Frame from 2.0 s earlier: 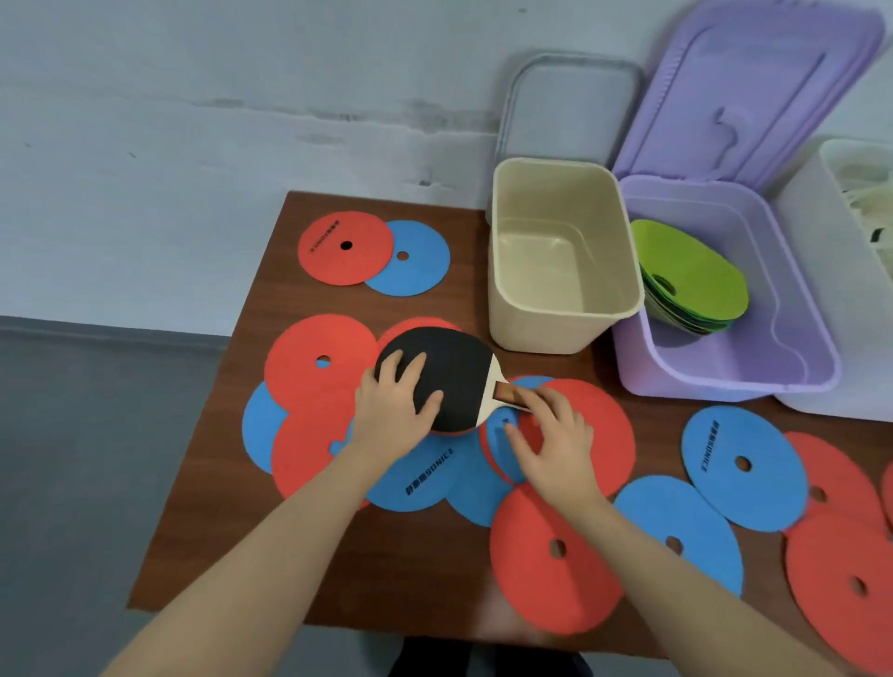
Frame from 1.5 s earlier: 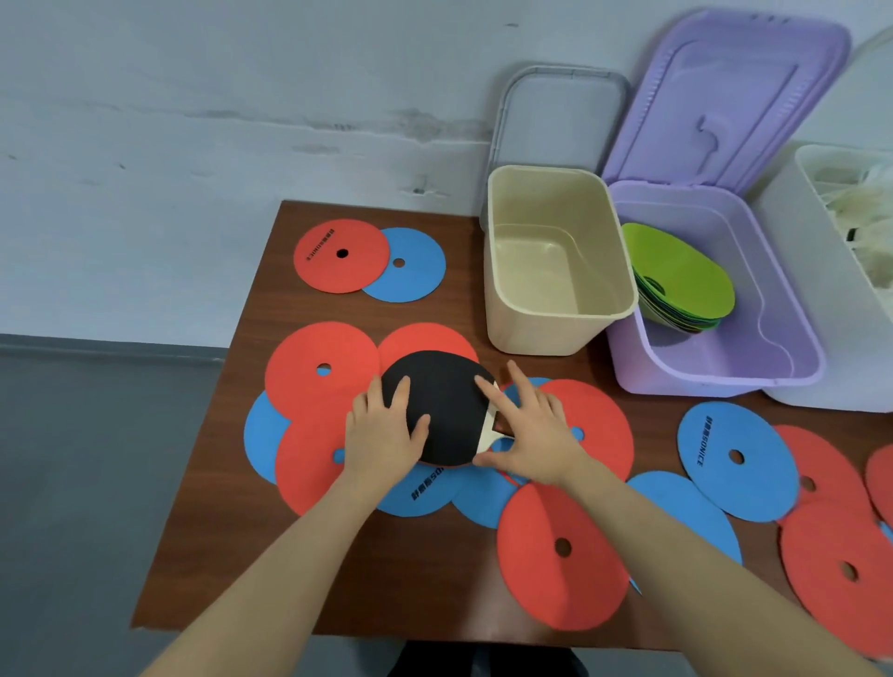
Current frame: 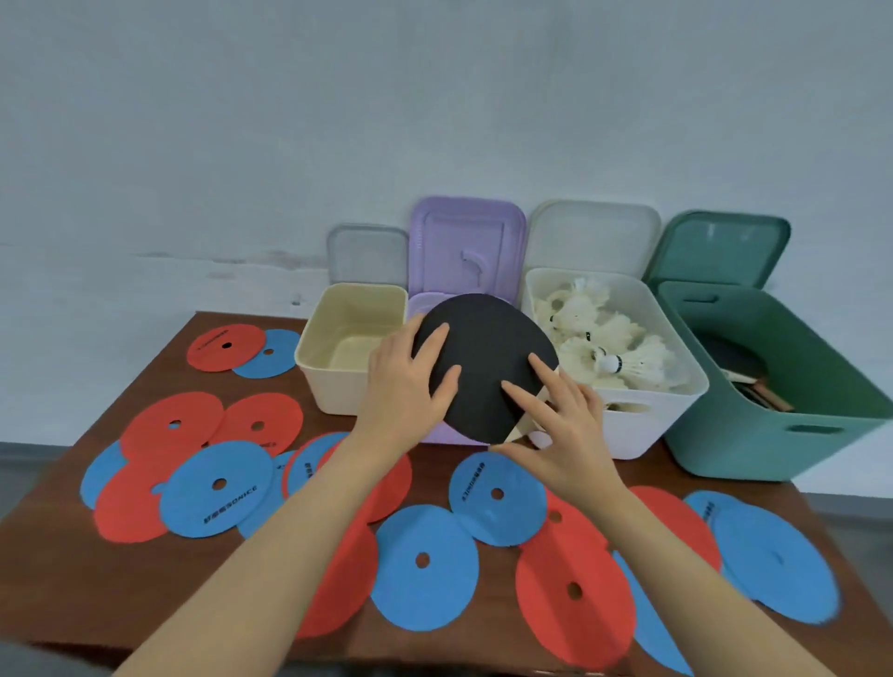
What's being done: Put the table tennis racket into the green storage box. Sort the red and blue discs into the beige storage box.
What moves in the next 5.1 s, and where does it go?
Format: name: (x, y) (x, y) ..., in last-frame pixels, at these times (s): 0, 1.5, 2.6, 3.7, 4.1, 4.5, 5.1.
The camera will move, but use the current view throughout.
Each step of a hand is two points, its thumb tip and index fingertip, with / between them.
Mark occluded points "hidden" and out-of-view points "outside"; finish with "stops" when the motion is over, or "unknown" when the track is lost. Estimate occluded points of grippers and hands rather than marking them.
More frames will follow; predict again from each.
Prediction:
black table tennis racket: (486, 366) (723, 343) stops
red disc: (677, 528) (677, 528) (677, 528) (718, 526) (770, 543) (756, 541) (757, 539)
pair of blue discs: (770, 558) (770, 558) (770, 558) (770, 558) (707, 499) (722, 492) (724, 490)
left hand: (453, 365)/(440, 330) (725, 344)/(708, 342) (704, 458)/(681, 437) (697, 541)/(676, 483) (736, 554)/(681, 502) (731, 547)/(693, 499) (723, 559)/(698, 490)
right hand: (492, 441)/(503, 381) (746, 357)/(737, 345) (773, 454)/(755, 425) (749, 546)/(733, 509) (812, 575)/(816, 551) (762, 549)/(786, 532) (778, 556)/(775, 520)

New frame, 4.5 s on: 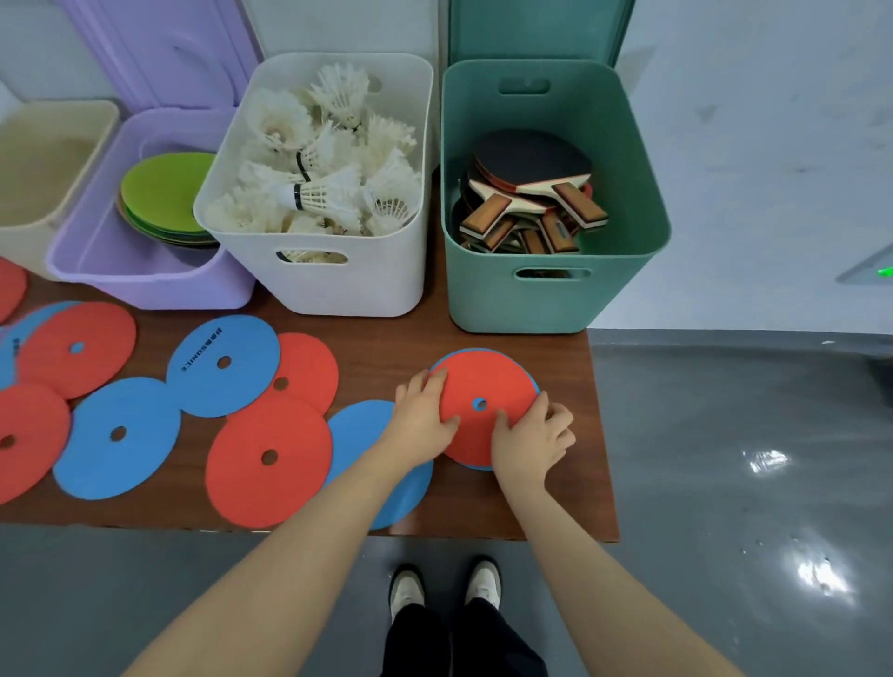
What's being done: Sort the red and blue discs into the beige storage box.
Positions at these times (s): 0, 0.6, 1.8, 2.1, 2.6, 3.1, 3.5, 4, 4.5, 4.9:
red disc: (481, 406) (478, 406) (361, 370) (220, 301) (28, 188) (34, 163) (82, 193) (78, 210) stops
pair of blue discs: (481, 353) (478, 349) (257, 349) outside outside outside outside hidden hidden hidden
left hand: (458, 412)/(441, 362) (451, 424)/(449, 352) (348, 387)/(300, 312) (187, 321)/(126, 252) outside outside (11, 168)/outside outside outside/(8, 210) (144, 352)/(160, 318)
right hand: (502, 412)/(543, 392) (509, 420)/(519, 383) (406, 358)/(395, 309) (250, 279)/(229, 225) (22, 151)/(6, 105) (39, 127)/(19, 88) (76, 161)/(76, 135) (38, 170)/(50, 150) (55, 214)/(66, 192) (224, 360)/(253, 344)

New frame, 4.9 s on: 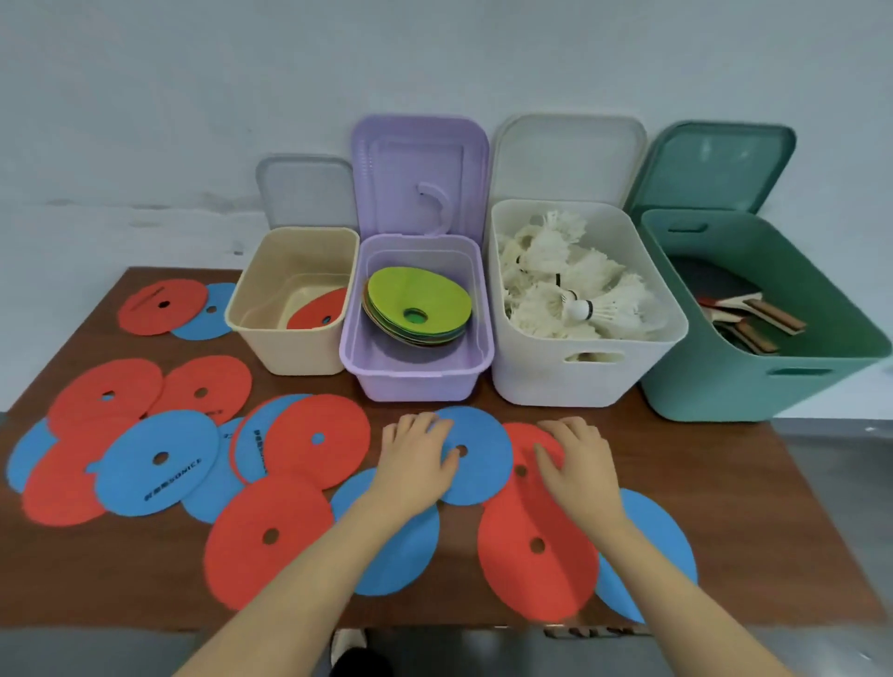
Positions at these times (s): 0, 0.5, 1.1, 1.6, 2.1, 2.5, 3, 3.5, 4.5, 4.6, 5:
red disc: (537, 549) (536, 549) (539, 540) (464, 472) (486, 480) (529, 489) (528, 496) (533, 497) (485, 462) (457, 438) (333, 310)
blue disc with lettering: (472, 454) (472, 454) (472, 454) (472, 454) (472, 454) (523, 432) (516, 436) (523, 434) (464, 390) (434, 365) (317, 246)
red disc: (527, 454) (527, 454) (527, 454) (529, 471) (547, 473) hidden hidden hidden hidden hidden hidden
left hand: (458, 441)/(454, 409) (515, 570)/(492, 489) (520, 548)/(523, 464) (439, 466)/(420, 409) (475, 489)/(449, 432) (513, 494)/(488, 441) (516, 499)/(492, 441) (524, 496)/(495, 428) (469, 463)/(434, 393) (439, 441)/(400, 373) (311, 310)/(274, 250)
right hand: (537, 447)/(538, 433) (537, 535)/(567, 491) (570, 510)/(563, 482) (518, 460)/(542, 435) (540, 478)/(567, 459) (553, 494)/(580, 455) (540, 480)/(568, 449) (558, 482)/(570, 446) (517, 435)/(514, 390) (489, 412)/(483, 367) (359, 282)/(356, 244)

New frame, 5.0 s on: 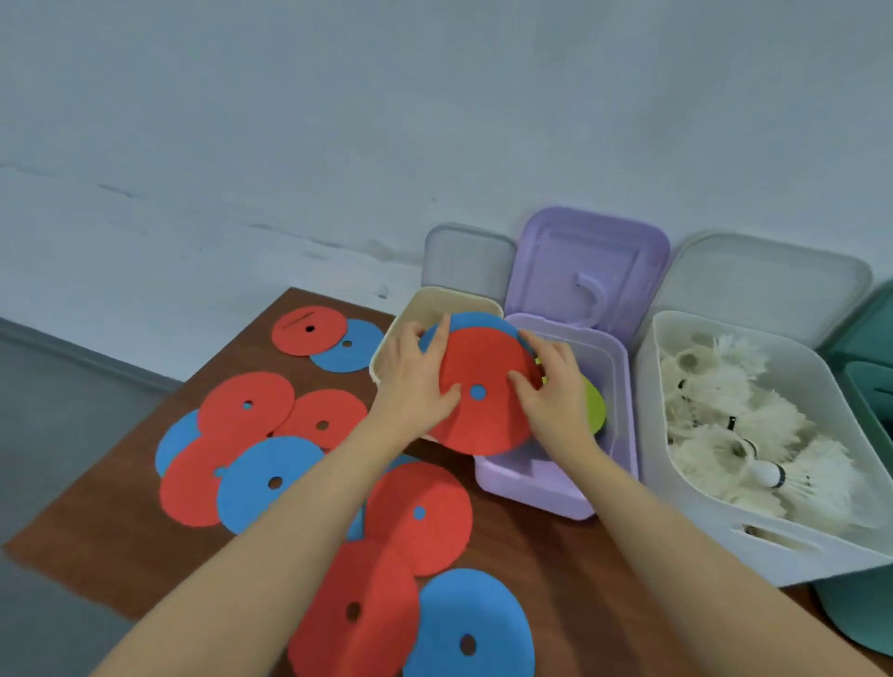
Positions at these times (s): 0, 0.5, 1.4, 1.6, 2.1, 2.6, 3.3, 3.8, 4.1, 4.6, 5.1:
red disc: (479, 392) (437, 365) (440, 382) stops
blue disc with lettering: (476, 322) (451, 317) (440, 367) stops
plain blue disc: outside outside outside outside outside outside (442, 626) (457, 623) (497, 634) (470, 645) (468, 651)
red disc: (354, 611) (354, 611) (354, 611) (354, 611) (354, 611) (354, 611) (348, 597) (372, 605) (426, 613) (452, 595) (475, 580)
left hand: (459, 388)/(439, 319) (432, 342)/(434, 299) (538, 474)/(530, 444) (606, 569)/(597, 521) outside outside/(684, 676) (391, 613)/(352, 550) (384, 601)/(349, 548) (429, 614)/(411, 550) (429, 650)/(424, 580) (441, 670)/(437, 587)
right hand: (514, 373)/(520, 334) (475, 343)/(482, 328) (618, 491)/(610, 470) (695, 600)/(690, 574) outside outside (479, 630)/(518, 589) (475, 626)/(525, 601) (501, 638)/(560, 634) (478, 650)/(530, 624) (491, 672)/(526, 625)

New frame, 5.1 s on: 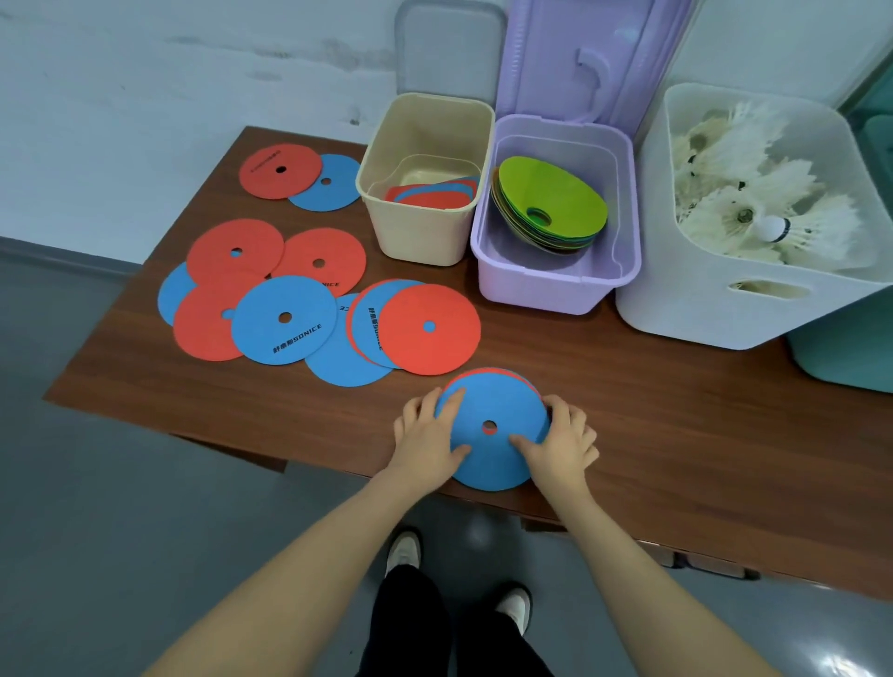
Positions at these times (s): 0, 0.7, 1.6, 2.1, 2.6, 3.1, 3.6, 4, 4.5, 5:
plain blue disc: (490, 429) (497, 413) (425, 138) (422, 193) (402, 182) stops
red disc: (491, 373) (494, 352) (416, 64) (444, 152) (443, 170) (443, 170) (443, 170) (443, 170) (443, 170) hidden
red-topped stack of discs: (427, 328) (427, 328) (427, 328) (427, 328) (427, 328) (426, 326) (410, 342) (410, 347) (401, 346) (360, 244)
left hand: (469, 440)/(457, 382) (484, 435)/(456, 355) (415, 143)/(393, 69) (405, 165)/(406, 128) (360, 247)/(359, 223) (378, 334)/(363, 295) (383, 337)/(372, 299) (396, 354)/(388, 299) (385, 353)/(377, 289) (341, 251)/(329, 177)
right hand: (511, 437)/(538, 402) (548, 421)/(545, 377) (467, 134)/(468, 103) (468, 180)/(478, 169) (451, 251)/(452, 242) (444, 339)/(480, 315) (431, 353)/(466, 319) (424, 351)/(462, 324) (425, 348)/(447, 306) (389, 245)/(408, 192)

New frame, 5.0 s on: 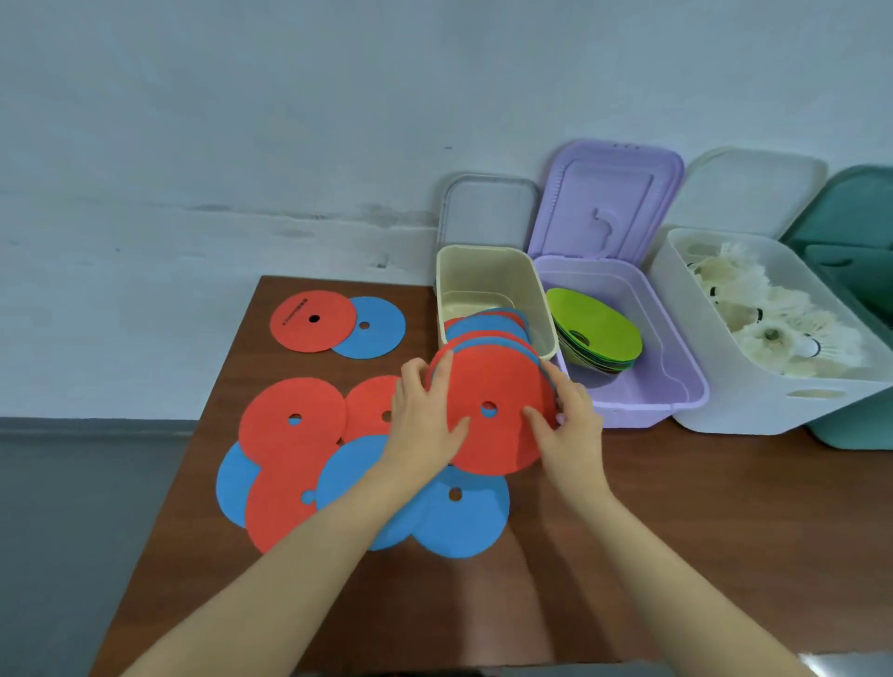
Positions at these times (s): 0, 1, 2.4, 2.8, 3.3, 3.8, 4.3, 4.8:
red-topped stack of discs: (488, 409) (501, 329) stops
blue disc with lettering: (366, 486) (366, 486) (416, 495) (457, 498) (457, 510) (362, 492) (330, 504) (353, 519)
blue disc with lettering: (459, 510) (459, 510) (461, 480) hidden hidden hidden hidden hidden
red disc: (286, 498) (286, 498) (286, 498) (286, 498) (286, 498) (286, 498) (265, 479) hidden
left hand: (466, 416)/(445, 348) (473, 311)/(467, 281) (403, 503)/(385, 455) (434, 509)/(417, 453) (425, 524)/(426, 458) (335, 495)/(331, 435) (305, 517)/(279, 465) (325, 530)/(308, 470)
right hand: (525, 409)/(539, 359) (522, 317)/(534, 289) (469, 486)/(499, 460) (477, 498)/(510, 468) (481, 506)/(491, 467) (400, 482)/(404, 445) (349, 497)/(386, 465) (375, 511)/(397, 475)

